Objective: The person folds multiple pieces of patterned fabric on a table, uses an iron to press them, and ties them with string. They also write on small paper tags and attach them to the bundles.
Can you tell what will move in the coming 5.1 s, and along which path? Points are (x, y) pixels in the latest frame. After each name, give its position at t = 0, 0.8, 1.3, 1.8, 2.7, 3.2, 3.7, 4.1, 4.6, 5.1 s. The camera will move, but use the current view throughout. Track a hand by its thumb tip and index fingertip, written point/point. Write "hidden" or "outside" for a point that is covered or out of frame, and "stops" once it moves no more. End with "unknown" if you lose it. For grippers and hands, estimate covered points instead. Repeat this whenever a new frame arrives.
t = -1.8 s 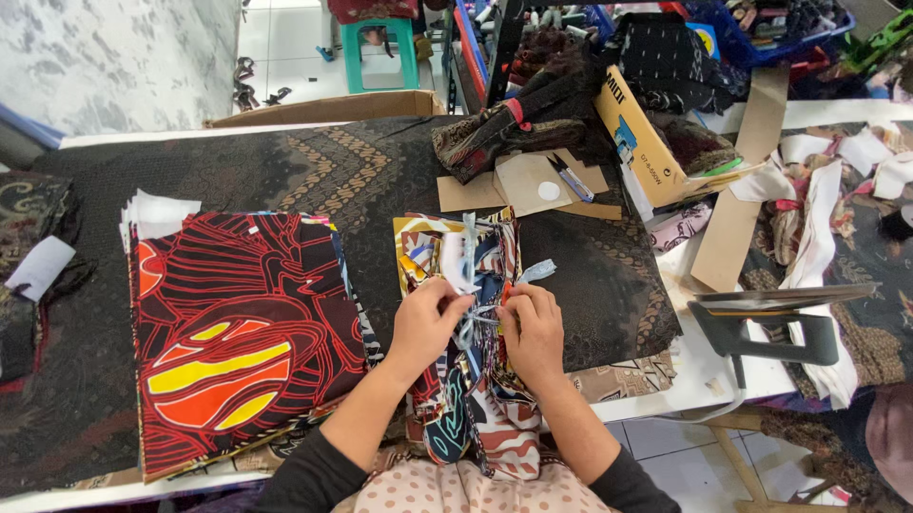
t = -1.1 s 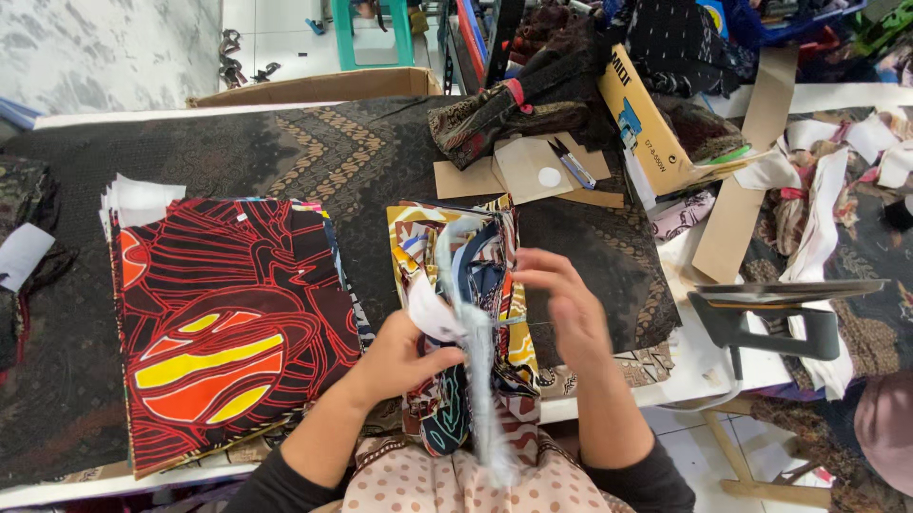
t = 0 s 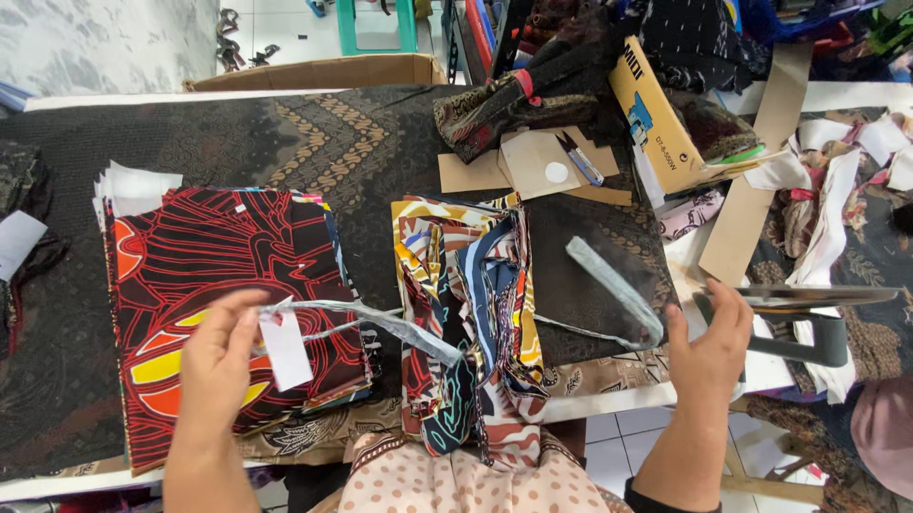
stack of narrow patterned fabric strips: (452, 370) (452, 370) (488, 338) (476, 334) (498, 435) (555, 462) (627, 471) (612, 450) (527, 345) (600, 415)
small mustard patterned fabric piece: hidden hidden hidden hidden (451, 327) (452, 321) (351, 301) (368, 307) (399, 311) (348, 306)
large bundle of patterned fabric: (471, 316) (496, 320) (501, 312) stops
left hand: (249, 304)/(249, 285) (450, 358)/(436, 300) (467, 286)/(471, 285) (467, 258)/(455, 218) (455, 285)/(451, 252) (434, 283)/(423, 264) (318, 276)/(326, 258) (317, 286)/(335, 268) (381, 312)/(397, 299) (293, 287)/(322, 270)
right hand: (664, 308)/(698, 284) (598, 329)/(620, 288) (523, 466)/(510, 444) (535, 354)/(558, 321) (572, 481)/(570, 449) (631, 482)/(676, 455) (763, 469)/(747, 437) (731, 426)/(768, 421) (546, 266)/(565, 240) (707, 362)/(768, 360)

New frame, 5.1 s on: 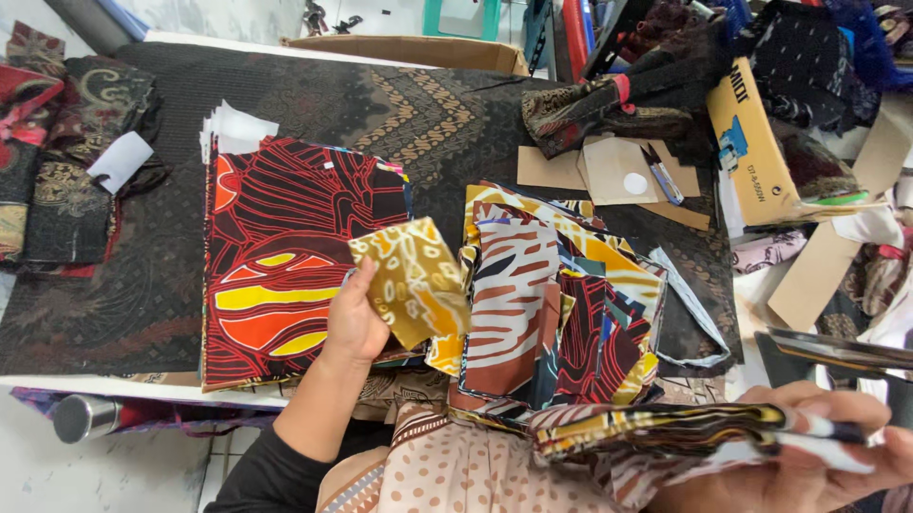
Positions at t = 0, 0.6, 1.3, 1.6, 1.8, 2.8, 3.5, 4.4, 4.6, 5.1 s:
stack of narrow patterned fabric strips: (685, 442) (772, 470) (761, 500) (745, 510) outside (743, 287) (752, 287) stops
small mustard patterned fabric piece: (414, 282) (329, 294) (342, 294) stops
brown, white and navy fabric stack: (508, 306) (508, 306) (512, 320) (524, 315) (532, 293) (515, 321) (581, 359) (518, 313) (523, 313) (591, 183)
left hand: (366, 254)/(395, 243) (308, 255)/(288, 223) (501, 246)/(494, 221) (521, 241)/(508, 209) (587, 452)/(624, 334) (496, 255)/(487, 227) (522, 325)/(555, 279) (454, 323)/(452, 283) (450, 327)/(452, 282) (500, 238)/(501, 184)
right hand: (800, 410)/(871, 422) (852, 457)/outside outside outside/(901, 505) outside/(895, 490) (717, 310)/(745, 282) (610, 302)/(609, 283) (528, 408)/(529, 379) (561, 412)/(534, 382) (683, 169)/(681, 162)

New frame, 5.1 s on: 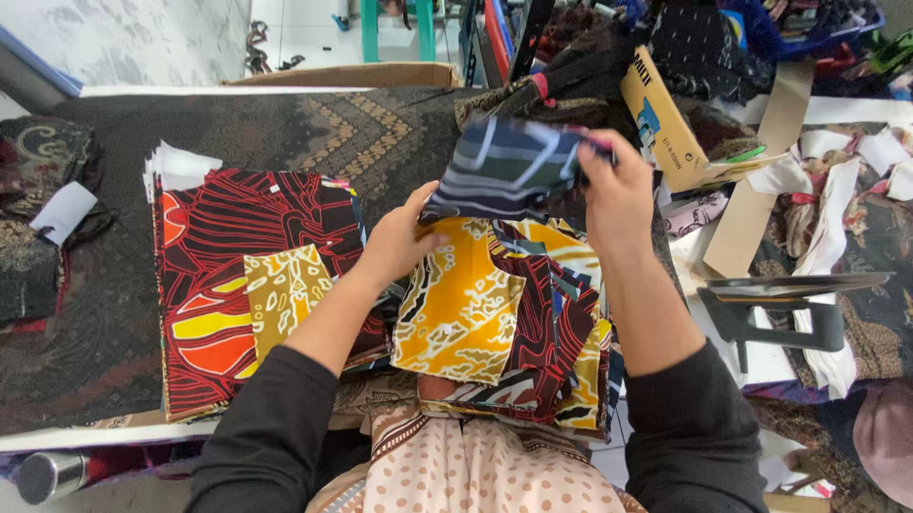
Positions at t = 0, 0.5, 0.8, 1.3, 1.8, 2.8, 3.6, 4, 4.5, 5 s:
brown, white and navy fabric stack: (506, 174) (521, 117) (460, 209) (470, 238) (460, 297) (548, 272) (567, 339) (447, 276) (484, 325) (484, 325)
small red-and-black fabric stack: (545, 325) (545, 325) (545, 325) (545, 325) (545, 325) (545, 325) (501, 301) (491, 295) (430, 255) (449, 259)
left hand: (441, 239)/(435, 188) (451, 214)/(445, 196) (420, 298)/(398, 259) (406, 337)/(387, 282) (412, 338)/(424, 312) (457, 286)/(439, 232) (432, 298)/(465, 269) (484, 364)/(488, 342) (446, 292)/(449, 267) (427, 266)/(417, 219)
right hand: (583, 151)/(580, 145) (604, 57)/(601, 49) (510, 219)/(499, 206) (539, 284)/(525, 263) (501, 382)/(481, 355) (648, 267)/(642, 237) (772, 409)/(740, 385) (523, 242)/(520, 209) (493, 265)/(497, 250) (526, 240)/(544, 225)

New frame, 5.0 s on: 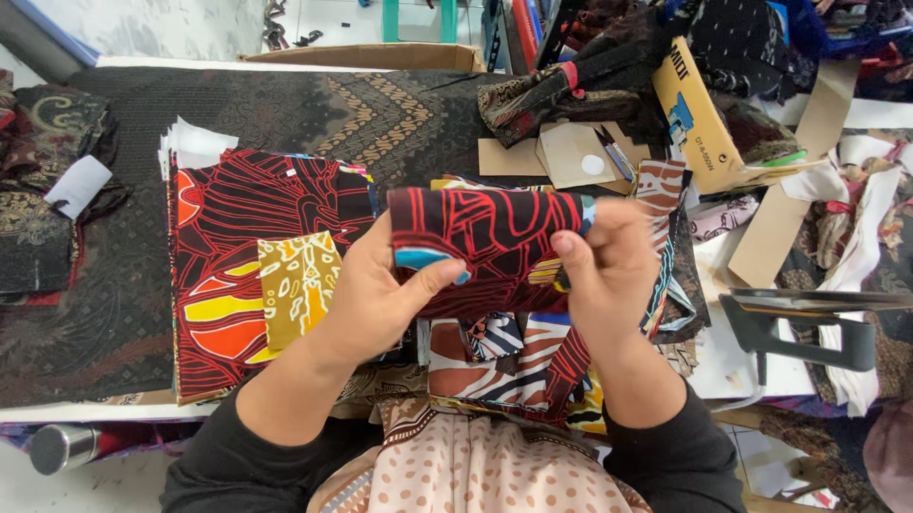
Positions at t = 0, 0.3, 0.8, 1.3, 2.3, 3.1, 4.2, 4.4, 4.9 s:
brown, white and navy fabric stack: (492, 363) (492, 363) (492, 363) (492, 363) (492, 363) (492, 363) (489, 296) (488, 303) (506, 294)
small red-and-black fabric stack: (485, 249) (483, 242) (574, 192) (590, 145) (707, 110) stops
small dark floral fabric pieces: (492, 338) (492, 338) (492, 338) (492, 338) (492, 338) (377, 272) (263, 270) stops
left hand: (460, 255)/(452, 205) (486, 273)/(478, 227) (457, 331)/(453, 284) (473, 334)/(453, 283) (469, 323)/(459, 296) (344, 266)/(351, 238) (435, 336)/(418, 303) (443, 338)/(426, 317) (460, 348)/(451, 302)
right hand: (562, 233)/(581, 218) (535, 270)/(552, 221) (615, 133)/(626, 102) (656, 83)/(673, 56) (567, 309)/(581, 280) (578, 300)/(591, 276) (546, 310)/(555, 283) (510, 329)/(511, 313) (516, 340)/(524, 328)

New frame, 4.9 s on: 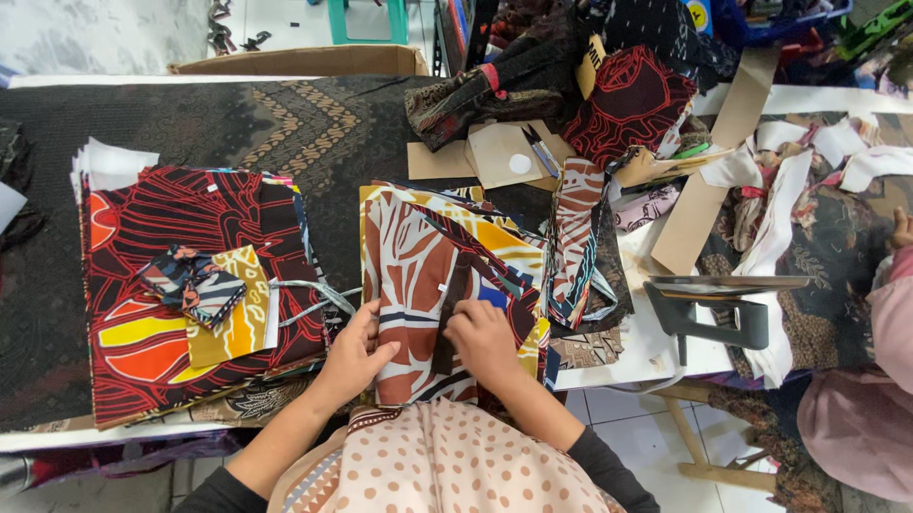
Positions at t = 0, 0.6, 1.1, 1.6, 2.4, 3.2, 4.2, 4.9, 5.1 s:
brown, white and navy fabric stack: (424, 292) (424, 297) (446, 287) (471, 311) (441, 275) (434, 281) stops
dark brown strip: (454, 306) (479, 318) (616, 333) stops
clothes iron: (716, 306) (716, 306) (716, 306) (716, 306) (716, 306) (655, 239) (482, 291) (482, 326) (486, 344)
left hand: (396, 345)/(388, 300) (386, 343)/(377, 300) (452, 362)/(449, 303) (392, 298)/(377, 267) (417, 368)/(445, 330) (382, 354)/(382, 329) (379, 357)/(371, 354) stops
right hand: (449, 334)/(455, 322) (499, 309)/(504, 308) (548, 338)/(546, 298) (503, 317)/(506, 285) (499, 268)/(512, 230) (652, 258)/(688, 260) (448, 303)/(486, 282) (461, 361)/(493, 340) (455, 369)/(493, 349)

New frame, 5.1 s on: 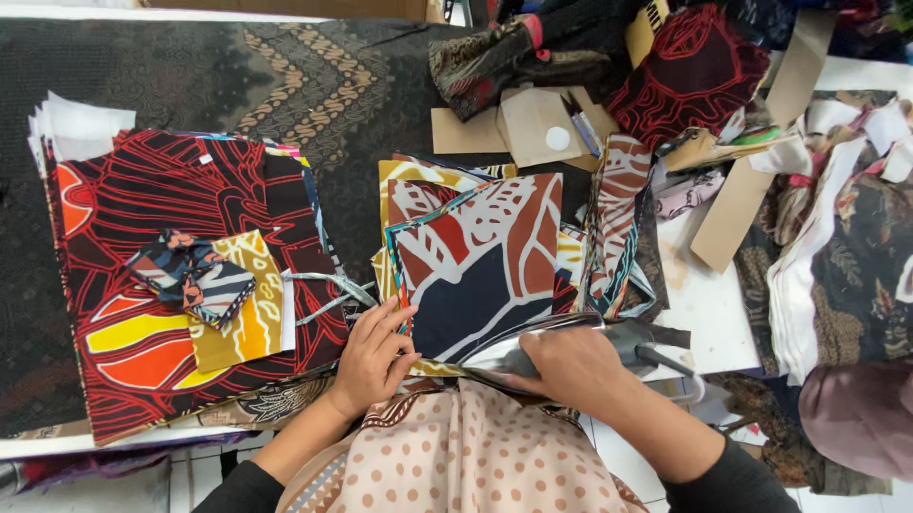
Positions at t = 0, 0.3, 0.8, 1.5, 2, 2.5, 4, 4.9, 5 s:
brown, white and navy fabric stack: (475, 268) (475, 268) (475, 268) (475, 268) (475, 268) (484, 266) (279, 230) stops
clothes iron: (553, 351) (554, 287) (544, 315) (556, 343) (570, 246) (626, 340) (526, 278) (537, 321) (507, 292)
left hand: (417, 350)/(407, 348) (417, 352)/(406, 348) (416, 351)/(404, 349) (416, 350)/(406, 348) (416, 345)/(407, 342) (495, 317)/(485, 316) (214, 294)/(194, 271) (367, 260)/(357, 240) (420, 236)/(403, 218)
right hand: (501, 366)/(540, 346) (503, 266)/(544, 257) (503, 320)/(539, 300) (512, 373)/(542, 354) (523, 210)/(563, 196) (590, 310)/(626, 296) (471, 286)/(501, 262) (511, 307)/(527, 275) (502, 280)/(516, 244)

